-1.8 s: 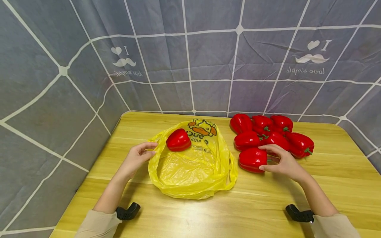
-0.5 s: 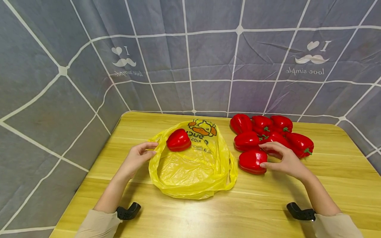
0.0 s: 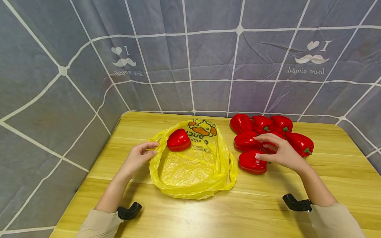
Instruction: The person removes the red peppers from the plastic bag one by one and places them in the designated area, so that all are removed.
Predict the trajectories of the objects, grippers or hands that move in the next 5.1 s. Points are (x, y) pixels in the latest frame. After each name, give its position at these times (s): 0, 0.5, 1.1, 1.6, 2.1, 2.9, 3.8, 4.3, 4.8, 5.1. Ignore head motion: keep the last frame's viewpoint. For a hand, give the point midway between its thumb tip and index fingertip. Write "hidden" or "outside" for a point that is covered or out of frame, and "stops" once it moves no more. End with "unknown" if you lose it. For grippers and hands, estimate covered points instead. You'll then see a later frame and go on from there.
right hand: (254, 149) (240, 138) (219, 129) (204, 129) (190, 133) (182, 137) (180, 137) (179, 139) stops

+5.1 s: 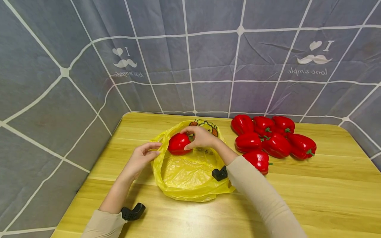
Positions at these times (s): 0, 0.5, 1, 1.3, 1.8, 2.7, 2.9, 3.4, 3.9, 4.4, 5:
red bell pepper: (179, 144) (181, 146) (183, 148) (183, 147) (183, 145) (187, 140) (189, 139) (194, 140) (202, 140) (208, 139) (214, 139)
right hand: (180, 141) (182, 142) (183, 144) (184, 143) (186, 141) (191, 136) (193, 135) (199, 135) (207, 136) (213, 136) (219, 135)

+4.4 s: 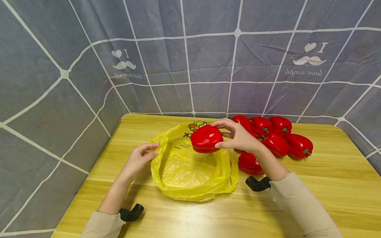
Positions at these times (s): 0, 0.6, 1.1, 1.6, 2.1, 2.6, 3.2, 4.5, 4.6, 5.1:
red bell pepper: (207, 139) (213, 139) (220, 136) (230, 137) (240, 138) (252, 141) (266, 145) (286, 158) (286, 158) (289, 162)
right hand: (211, 135) (218, 135) (226, 133) (237, 134) (247, 135) (260, 138) (275, 144) (294, 157) (294, 157) (297, 160)

